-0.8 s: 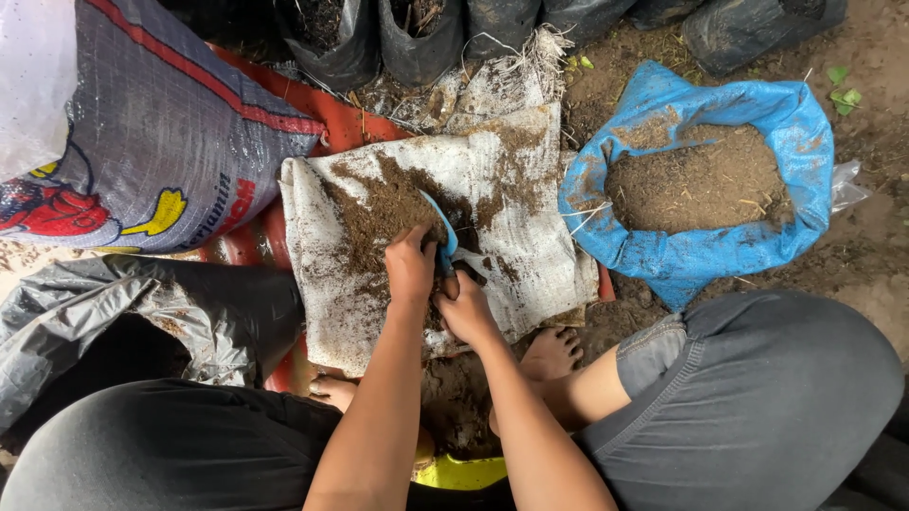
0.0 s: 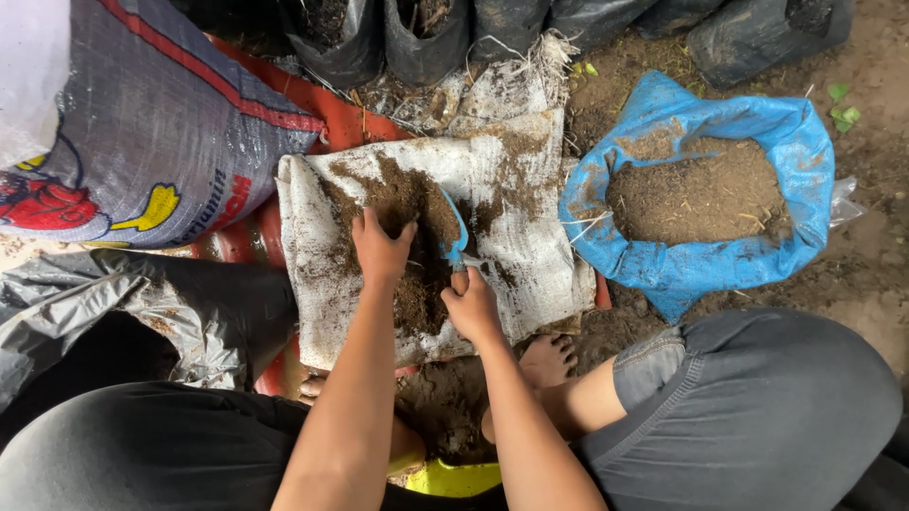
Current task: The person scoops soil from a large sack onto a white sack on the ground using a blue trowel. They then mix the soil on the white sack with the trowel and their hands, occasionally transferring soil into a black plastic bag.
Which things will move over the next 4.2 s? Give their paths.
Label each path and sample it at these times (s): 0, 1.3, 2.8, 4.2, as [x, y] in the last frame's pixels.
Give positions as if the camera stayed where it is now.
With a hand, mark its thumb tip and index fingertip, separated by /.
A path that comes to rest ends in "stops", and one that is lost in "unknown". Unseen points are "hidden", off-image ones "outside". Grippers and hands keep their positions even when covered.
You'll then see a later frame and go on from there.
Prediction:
left hand: [411, 224]/[378, 211] [426, 232]/[419, 225] [420, 252]/[400, 220] [411, 240]/[405, 229]
right hand: [454, 295]/[456, 290] [443, 299]/[448, 293] [436, 308]/[442, 303] [441, 300]/[445, 295]

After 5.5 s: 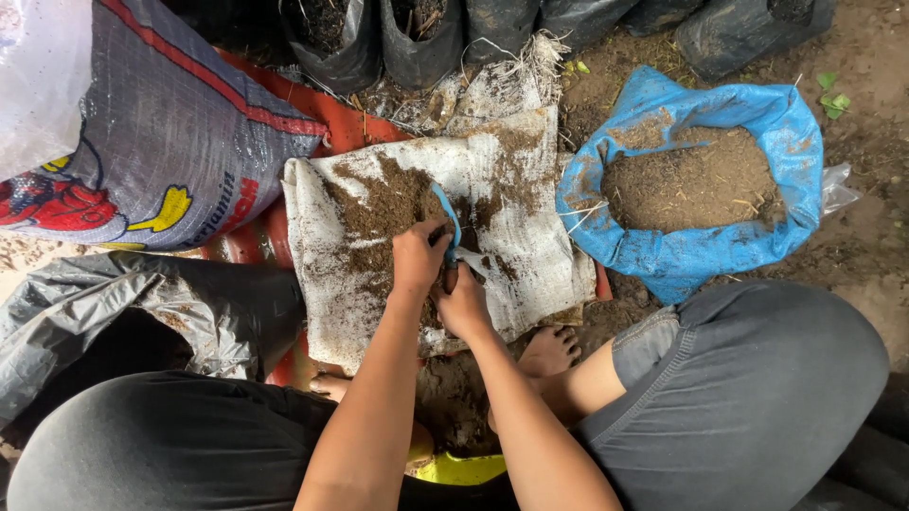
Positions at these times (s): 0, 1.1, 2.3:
left hand: [446, 237]/[443, 220] [420, 265]/[412, 236] [420, 234]/[398, 204]

